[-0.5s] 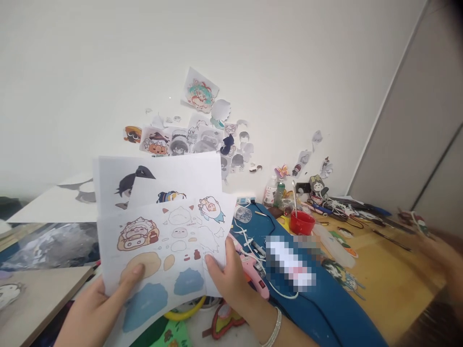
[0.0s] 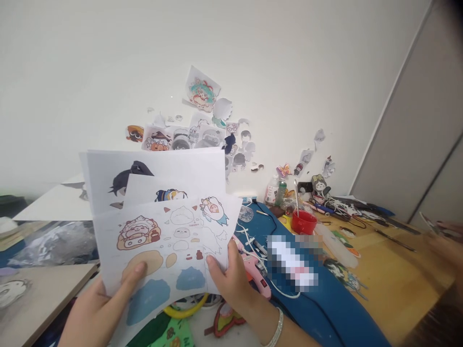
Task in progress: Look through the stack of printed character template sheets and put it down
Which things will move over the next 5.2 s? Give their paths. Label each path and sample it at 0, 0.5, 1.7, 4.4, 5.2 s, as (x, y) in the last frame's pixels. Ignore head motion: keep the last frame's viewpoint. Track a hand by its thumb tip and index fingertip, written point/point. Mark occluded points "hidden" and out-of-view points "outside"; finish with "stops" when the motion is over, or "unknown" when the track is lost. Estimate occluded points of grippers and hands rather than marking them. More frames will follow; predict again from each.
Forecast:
stack of printed character template sheets: (159, 234) (166, 234) (168, 231) (148, 231) (162, 246)
right hand: (210, 259)/(212, 236) (212, 256)/(214, 233) (228, 236)/(233, 218) (212, 253)/(209, 235) (215, 251)/(212, 244)

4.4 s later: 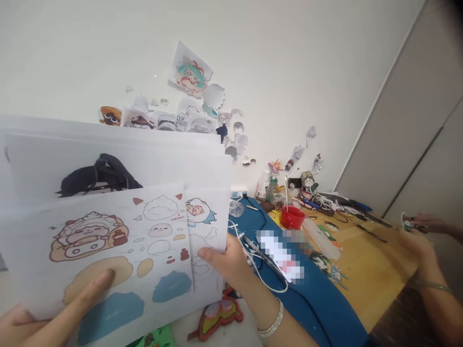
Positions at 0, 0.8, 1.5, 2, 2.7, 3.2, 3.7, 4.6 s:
stack of printed character template sheets: (119, 229) (138, 246) (155, 250) (155, 252) (156, 252) (155, 254) (156, 255) (160, 250)
right hand: (197, 253)/(194, 232) (201, 249)/(198, 242) (187, 256)/(193, 243) (210, 234)/(211, 235) (208, 236)/(211, 233) (200, 244)/(208, 234) (207, 238)/(214, 237) (227, 226)/(235, 229)

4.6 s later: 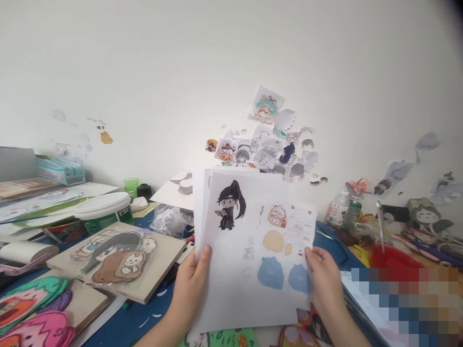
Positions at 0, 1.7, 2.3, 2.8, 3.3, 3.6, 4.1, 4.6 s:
stack of printed character template sheets: (247, 249) (262, 255) (265, 257) (259, 258) (256, 257) (245, 256) (253, 254) (259, 256)
left hand: (211, 245)/(215, 248) (227, 253)/(224, 244) (226, 246)/(220, 237) (215, 238)/(218, 232) (218, 241)/(216, 232) (213, 239)/(214, 232) (214, 240)/(214, 230) (218, 242)/(220, 232)
right hand: (305, 245)/(312, 251) (297, 258)/(295, 263) unknown

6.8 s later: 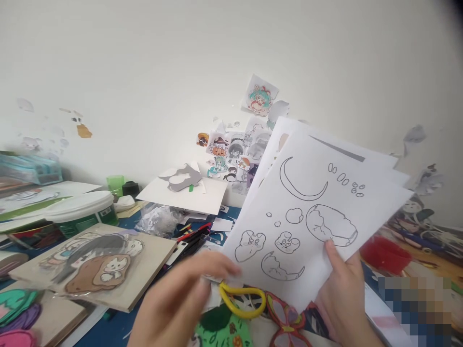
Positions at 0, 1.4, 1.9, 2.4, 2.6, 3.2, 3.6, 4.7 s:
stack of printed character template sheets: (307, 217) (230, 270) (237, 258) (247, 266) (249, 267) (252, 266) (224, 256) (246, 265)
left hand: (204, 250)/(219, 257) (203, 235)/(206, 230) (198, 237)/(203, 229) (206, 242)/(205, 238) (209, 242)/(206, 232) (208, 243)/(213, 238) (188, 230)/(189, 225) (204, 242)/(206, 234)
right hand: (328, 238)/(335, 226) (327, 234)/(321, 237) (309, 233)/(306, 231) (285, 249)/(282, 238) (286, 248)/(281, 235) (300, 238)/(291, 238) (341, 236)/(333, 237) (289, 245)/(285, 236)

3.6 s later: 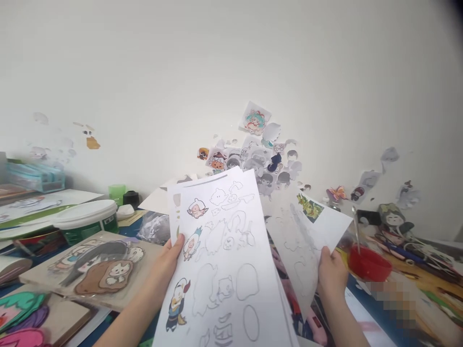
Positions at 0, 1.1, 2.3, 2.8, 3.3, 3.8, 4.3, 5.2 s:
stack of printed character template sheets: (221, 262) (240, 270) (237, 280) (244, 289) (246, 289) (244, 256) (250, 249) (269, 234)
left hand: (189, 237)/(190, 233) (203, 248)/(204, 242) (204, 248)/(201, 242) (211, 254)/(207, 245) (211, 254)/(205, 243) (191, 248)/(192, 233) (208, 252)/(207, 233) (212, 247)/(213, 248)
right hand: (325, 245)/(320, 247) (278, 252)/(276, 244) (272, 254)/(266, 249) (272, 256)/(267, 250) unknown

